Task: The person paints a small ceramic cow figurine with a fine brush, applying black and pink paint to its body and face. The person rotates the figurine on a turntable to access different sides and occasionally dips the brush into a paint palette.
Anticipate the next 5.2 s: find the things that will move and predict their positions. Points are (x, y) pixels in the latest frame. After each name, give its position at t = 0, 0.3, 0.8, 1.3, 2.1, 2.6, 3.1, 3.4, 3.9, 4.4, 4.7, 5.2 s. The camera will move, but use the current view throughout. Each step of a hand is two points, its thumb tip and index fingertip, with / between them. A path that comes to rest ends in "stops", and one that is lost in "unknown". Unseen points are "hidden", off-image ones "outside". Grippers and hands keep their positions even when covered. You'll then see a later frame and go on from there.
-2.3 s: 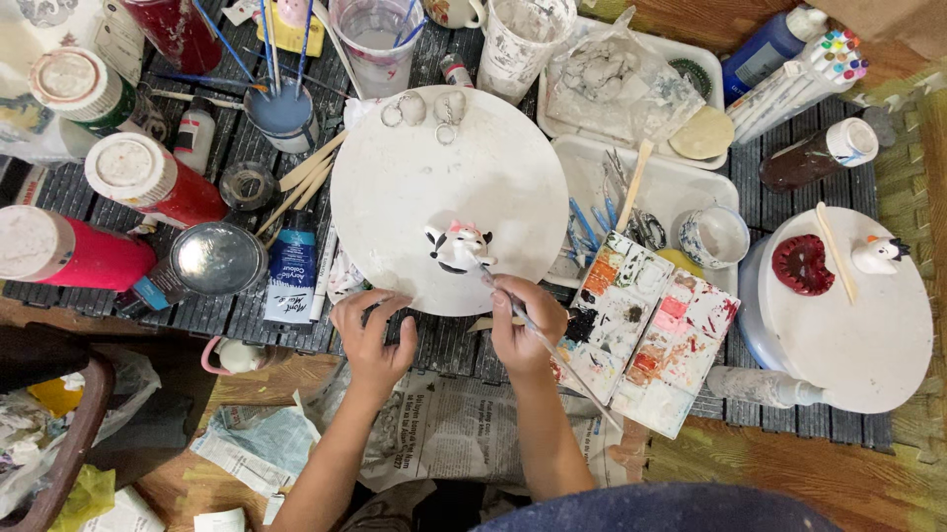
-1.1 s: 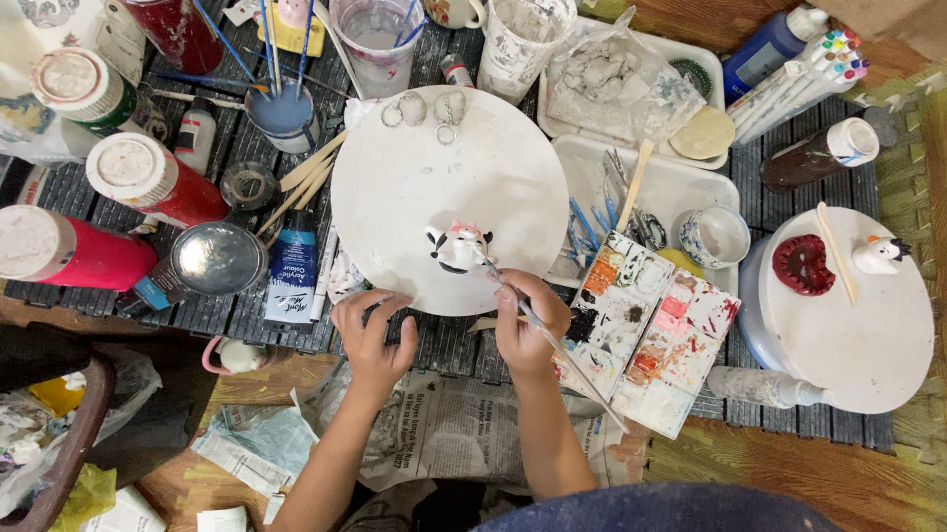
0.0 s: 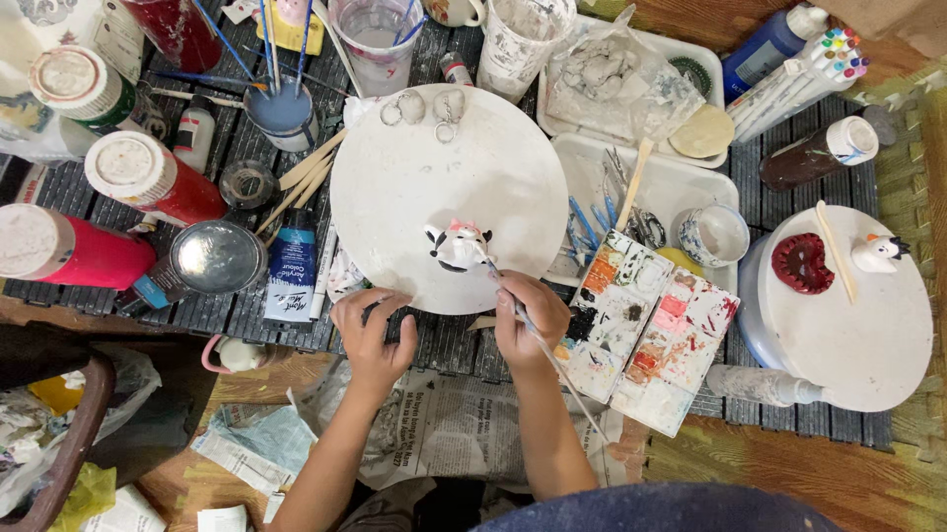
fine paintbrush: (545, 349) (543, 356) (549, 352) (548, 352) (546, 343) (520, 348) (520, 351) (528, 355) (517, 352) (542, 354) (528, 341) (537, 341)
right hand: (502, 284)/(507, 281) (503, 296)/(504, 293) (502, 288)/(504, 283) (499, 286)/(501, 282) (505, 299)/(509, 294) (466, 301)/(477, 296) (466, 300)/(478, 294) (471, 297)/(482, 299) (466, 298)/(478, 292) (500, 311)/(511, 307) (480, 297)/(490, 293) (489, 296)/(500, 292)

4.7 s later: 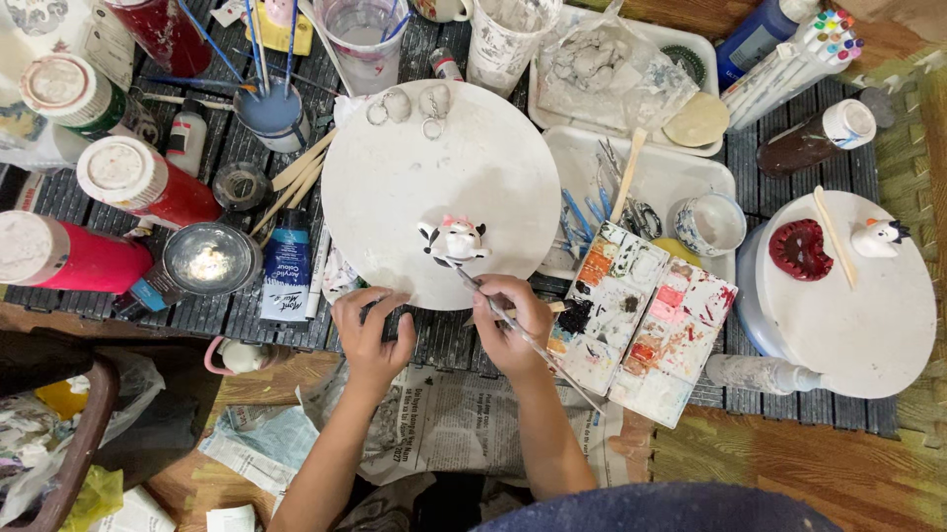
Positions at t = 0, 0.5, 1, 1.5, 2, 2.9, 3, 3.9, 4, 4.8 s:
fine paintbrush: (525, 337) (535, 336) (546, 343) (531, 345) (546, 330) (558, 320) (556, 318) (546, 309) stops
ceramic cow figurine: (453, 241) (453, 241) (453, 241) (453, 241) (459, 240) (468, 225) stops
left hand: (407, 312)/(402, 297) (408, 313)/(402, 298) (408, 312)/(403, 297) (402, 306)/(395, 291) (419, 308)/(418, 302) (431, 297)/(420, 292) stops
right hand: (477, 294)/(486, 289) (486, 293)/(497, 288) (507, 306)/(518, 303) (493, 318)/(507, 313) (522, 308)/(522, 313) (528, 287)/(536, 289) (527, 282)/(535, 285) (521, 276)/(527, 278) stops

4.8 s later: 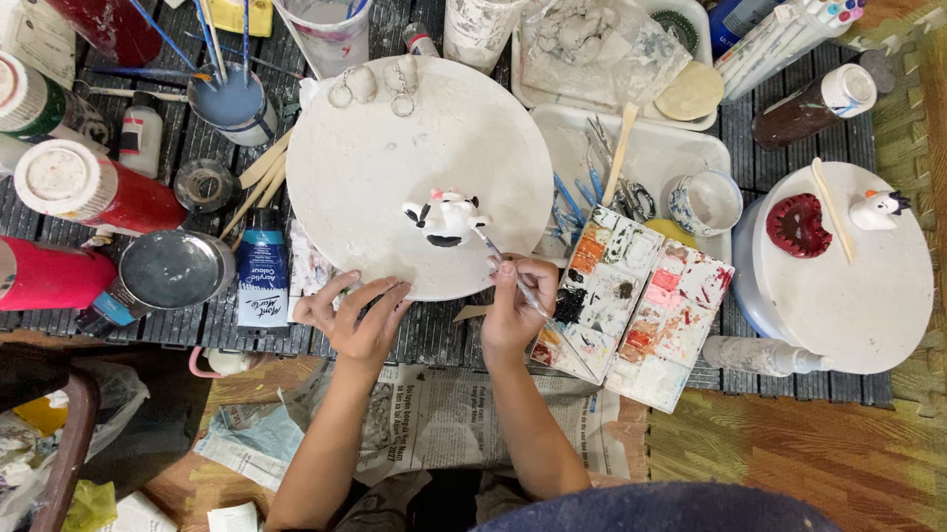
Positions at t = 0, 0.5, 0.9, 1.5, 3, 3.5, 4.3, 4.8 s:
fine paintbrush: (534, 301) (536, 302) (538, 310) (582, 336) (482, 331) (554, 326) (626, 233) (621, 186)
large white round turntable: (419, 177) (419, 177) (419, 177) (407, 185) (401, 187) stops
ceramic cow figurine: (445, 217) (445, 217) (445, 217) (414, 236) (352, 120) (376, 109) (454, 140) (456, 139)
left hand: (414, 297)/(403, 291) (414, 296)/(404, 292) (414, 296)/(402, 293) (360, 291)/(361, 289) (334, 284)/(298, 251) (330, 298)/(316, 281) (320, 289)/(297, 254) (328, 292)/(299, 253)
right hand: (508, 266)/(513, 268) (510, 266)/(515, 268) (512, 279)/(513, 283) (558, 302)/(559, 304) (428, 311)/(434, 307) (518, 301)/(521, 300) (569, 203)/(574, 196) (525, 139)/(531, 128)

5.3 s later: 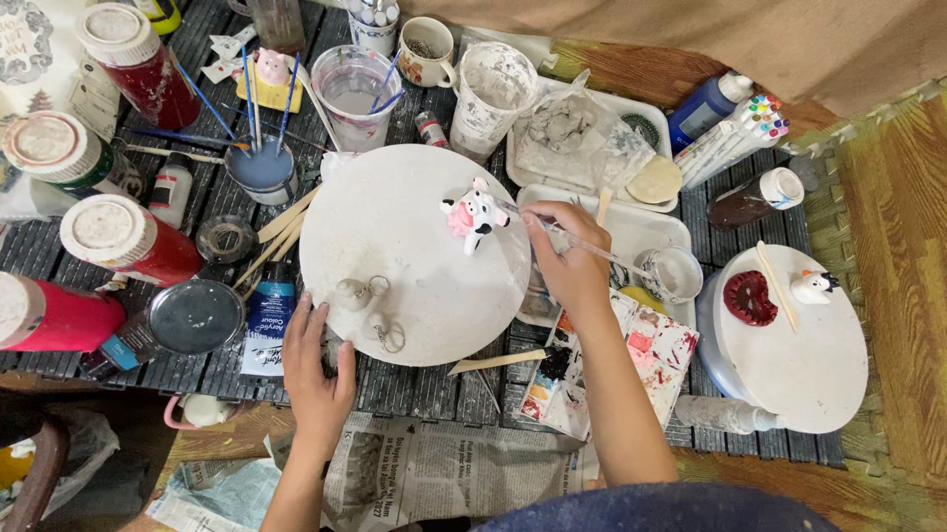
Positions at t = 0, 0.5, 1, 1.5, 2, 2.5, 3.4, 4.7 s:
fine paintbrush: (595, 250) (592, 253) (592, 256) (587, 244) (586, 245) (592, 241) (646, 267) (476, 193)
ceramic cow figurine: (475, 214) (475, 214) (475, 214) (475, 214) (475, 214) (475, 214) (459, 198) (377, 207)
right hand: (530, 218)/(530, 209) (534, 226)/(534, 217) (536, 227)/(535, 222) (535, 217)/(538, 210) (528, 218)/(531, 213) (539, 220)/(543, 215) (599, 236)/(594, 226) (432, 167)/(428, 161)

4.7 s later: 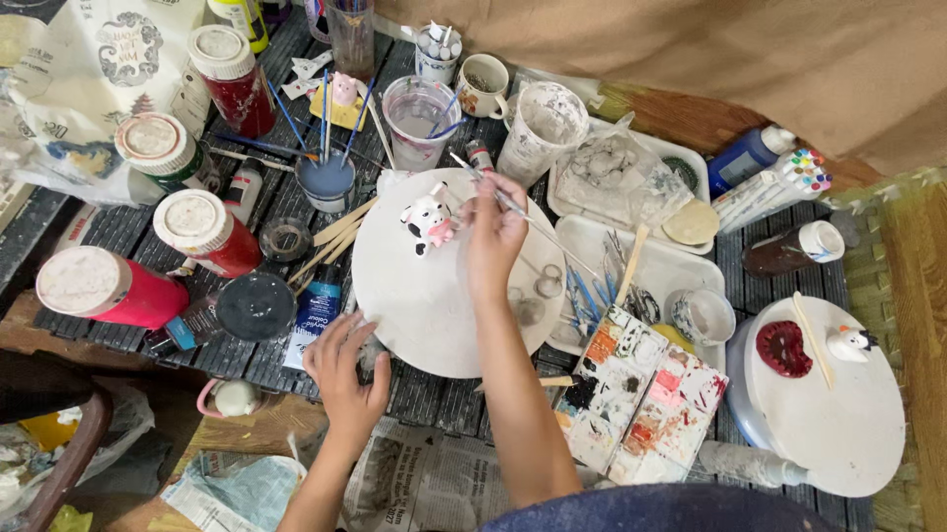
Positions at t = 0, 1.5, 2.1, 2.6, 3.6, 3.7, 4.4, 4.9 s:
fine paintbrush: (525, 216) (524, 222) (663, 246) (607, 252) (595, 247) stops
ceramic cow figurine: (432, 220) (431, 221) (481, 206) (496, 215) stops
left hand: (382, 352)/(371, 327) (386, 349)/(367, 325) (379, 359)/(355, 317) (393, 351)/(367, 312) stops
right hand: (486, 188)/(483, 182) (496, 200)/(486, 197) (598, 217)/(606, 215) (551, 217)/(551, 215) (547, 218)/(542, 216) stops

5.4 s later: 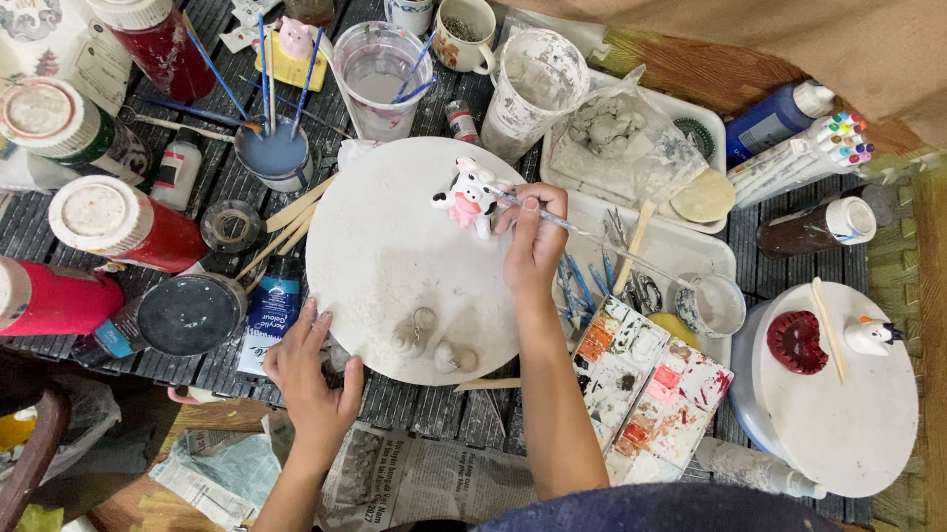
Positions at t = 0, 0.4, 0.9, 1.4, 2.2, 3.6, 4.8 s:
fine paintbrush: (586, 235) (586, 234) (588, 237) (608, 247) (604, 208) (602, 175) (608, 174)
right hand: (531, 200)/(522, 197) (530, 199)/(521, 196) (530, 200)/(525, 195) (542, 203)/(537, 195) (542, 182)/(540, 179) (520, 165)/(517, 173) (531, 164)/(523, 171)

